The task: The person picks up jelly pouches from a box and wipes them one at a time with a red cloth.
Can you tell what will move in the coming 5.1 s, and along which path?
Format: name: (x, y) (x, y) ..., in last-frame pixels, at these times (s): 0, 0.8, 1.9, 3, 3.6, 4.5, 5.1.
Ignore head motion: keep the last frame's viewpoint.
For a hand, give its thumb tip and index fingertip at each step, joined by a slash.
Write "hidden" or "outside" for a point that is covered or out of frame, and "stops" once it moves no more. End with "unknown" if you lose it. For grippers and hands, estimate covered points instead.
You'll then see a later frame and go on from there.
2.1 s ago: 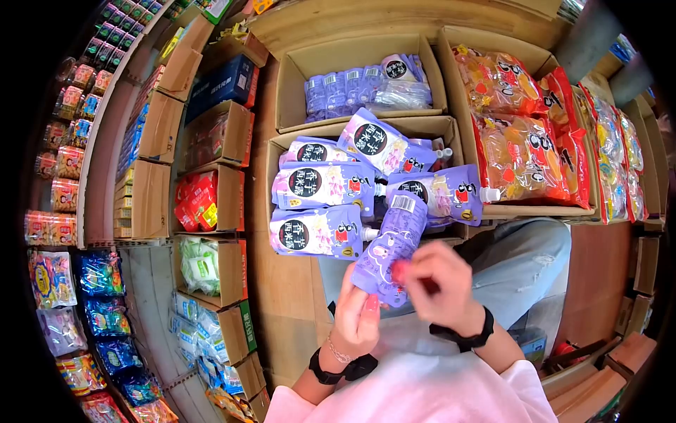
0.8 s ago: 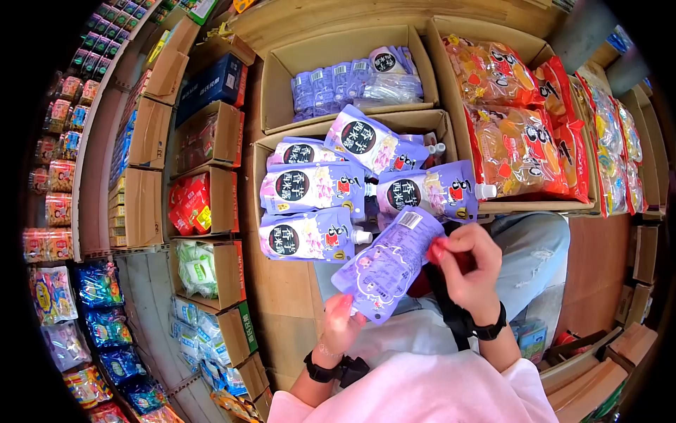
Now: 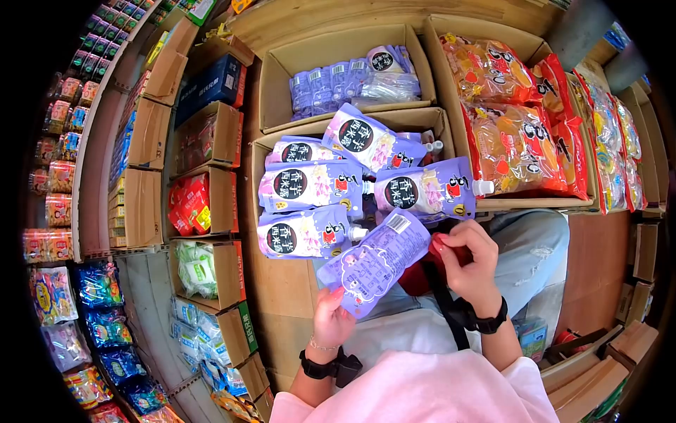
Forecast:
purple spouted jelly pouch: (376, 263) (394, 268) (402, 276) (385, 268) (383, 267) (378, 267) (361, 255)
red cloth: (435, 264) (425, 271) (441, 237) (434, 241) (430, 248) (436, 256) (440, 262)
left hand: (336, 294)/(356, 268) (381, 312)/(389, 295) (392, 313)/(400, 298) (368, 302)/(375, 297) (356, 292)/(367, 306) (327, 282)/(359, 261) (345, 309)/(350, 290)
right hand: (439, 242)/(446, 243) (407, 261)/(414, 260) (426, 225)/(433, 222) (427, 223)/(430, 222) (417, 228)/(419, 230) (428, 240)/(435, 240) (451, 238)/(459, 240)

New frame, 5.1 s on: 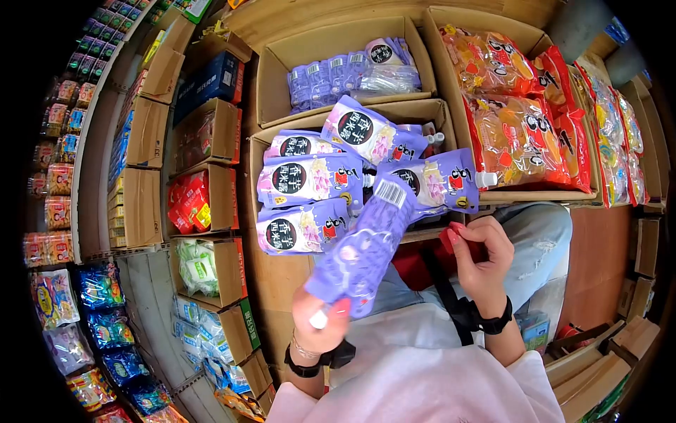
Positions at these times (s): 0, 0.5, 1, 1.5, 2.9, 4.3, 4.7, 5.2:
purple spouted jelly pouch: (362, 250) (401, 231) (394, 241) (407, 248) (386, 259) (407, 250) (406, 259) (401, 264)
red cloth: (444, 256) (449, 260) (427, 256) (422, 289) (433, 261) (428, 289) (430, 266) (426, 261)
left hand: (346, 306)/(352, 286) (364, 283)/(366, 271) (379, 285)/(362, 264) (377, 302)/(388, 284) (355, 301)/(362, 277) (385, 322)/(392, 308) (388, 318)/(394, 305) (392, 314)/(389, 303)
right hand: (454, 232)/(463, 233) (454, 254)/(466, 252) (419, 242)/(423, 236) (409, 285)/(408, 286) (427, 240)/(432, 243) (405, 285)/(402, 281) (409, 256)/(414, 254) (407, 255)/(411, 253)

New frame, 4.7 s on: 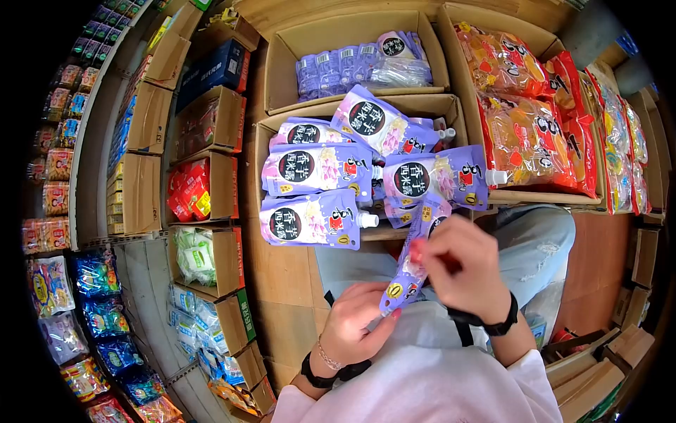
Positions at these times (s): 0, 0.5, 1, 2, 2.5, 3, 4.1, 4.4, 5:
purple spouted jelly pouch: (414, 254) (409, 259) (395, 253) (385, 256) (386, 259) (380, 268) (440, 163) (439, 150) (440, 114)
red cloth: (441, 262) (435, 258) (426, 261) (435, 257) (443, 250) (453, 251) (460, 262) (461, 263) (563, 245)
left hand: (393, 314)/(400, 301) (397, 310)/(395, 299) (375, 299)/(374, 272) (349, 292)/(363, 260) (348, 292)/(362, 259) (331, 307)/(338, 263) (464, 220)/(469, 212) (466, 196)/(463, 183) (443, 189)/(439, 152)
right hand: (420, 251)/(426, 249) (416, 250)/(422, 249) (414, 247)/(418, 247) (428, 235)/(432, 238) (449, 222)/(454, 224) (456, 229)/(464, 229) (461, 259)/(472, 259) (460, 260)/(471, 261) unknown

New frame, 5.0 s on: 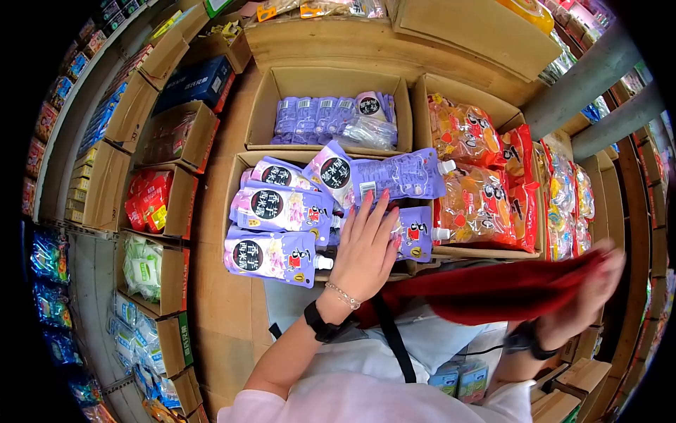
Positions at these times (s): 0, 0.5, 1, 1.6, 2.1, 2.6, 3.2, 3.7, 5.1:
red cloth: (496, 291) (522, 179) (490, 185) stops
purple spouted jelly pouch: (339, 176) (339, 176) (339, 176) (339, 176) (339, 176) (339, 176) (339, 176) (340, 173) (288, 164)
right hand: (602, 264)/(607, 251) (565, 173)/(567, 167) (412, 229)/(415, 205) (417, 225)/(417, 218) stops

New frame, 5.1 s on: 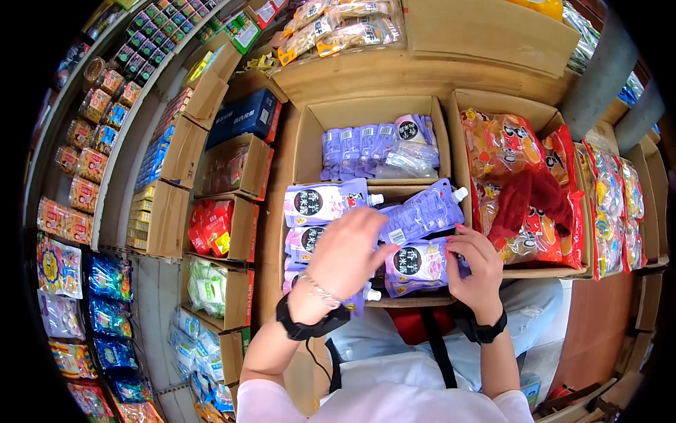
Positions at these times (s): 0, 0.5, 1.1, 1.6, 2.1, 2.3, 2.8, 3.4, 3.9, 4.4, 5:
purple spouted jelly pouch: (421, 214) (431, 212) (439, 217) (421, 223) (432, 214) (426, 211) stops
purple spouted jelly pouch: (426, 261) (441, 268) (491, 287) (486, 288) (470, 284) (449, 272) (439, 267) (447, 254) (435, 257) stops
bundle of clear plastic-wrapped spoons: (410, 160) (410, 160) (410, 160) (410, 160) (410, 160) (410, 160) (410, 160) (414, 159) (410, 173) (414, 153) (422, 234)
left hand: (393, 249)/(382, 223) (416, 235)/(412, 199) (441, 232)/(434, 202) (414, 231)/(423, 208) (428, 242)/(438, 204) (439, 297)/(443, 255) (329, 169)/(349, 151) (428, 163)/(427, 139) (397, 181)/(397, 164) (401, 165)/(395, 155) (439, 268)/(436, 234)
right hand: (453, 254)/(451, 248) (457, 277)/(456, 268) (504, 305)/(513, 307) (504, 304)/(514, 306) (492, 302)/(499, 301) (474, 286)/(476, 283) (478, 285)/(483, 274) (486, 283)/(492, 267) (491, 269)/(492, 259) (493, 265)/(494, 260) (448, 271)/(457, 233)

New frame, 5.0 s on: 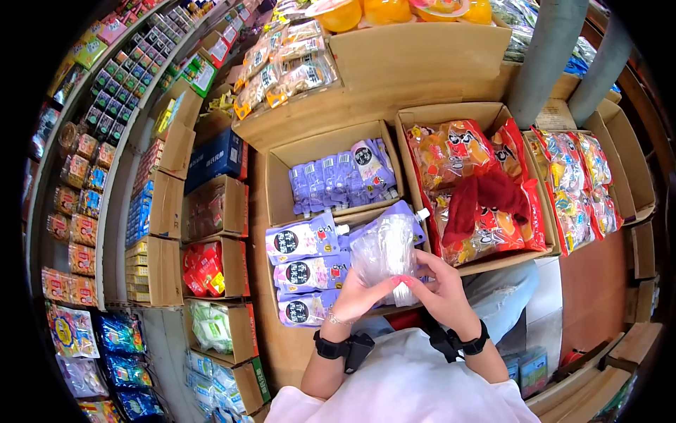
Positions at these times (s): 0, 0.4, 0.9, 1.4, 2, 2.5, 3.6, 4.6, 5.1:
red cloth: (484, 200) (484, 200) (483, 198) (477, 230) (478, 230) (479, 230) (493, 227) (482, 227) (470, 237)
bundle of clear plastic-wrapped spoons: (386, 252) (390, 258) (396, 260) (433, 235) (437, 240) (438, 238) (453, 236) (420, 234) (409, 237)
left hand: (398, 281)/(393, 252) (409, 285)/(405, 255) (413, 287)/(405, 253) (446, 277)/(439, 234) (447, 278)/(443, 240) (448, 286)/(444, 240) (455, 264)/(436, 221) (430, 259)/(417, 225) (420, 258)/(407, 228)
right hand: (407, 282)/(410, 249) (413, 284)/(416, 261) (462, 229)/(457, 216) (447, 265)/(448, 262) (448, 268)/(448, 261) (438, 273)/(433, 266) (462, 266)/(468, 258) (445, 257)/(447, 233) (559, 347)/(605, 409)

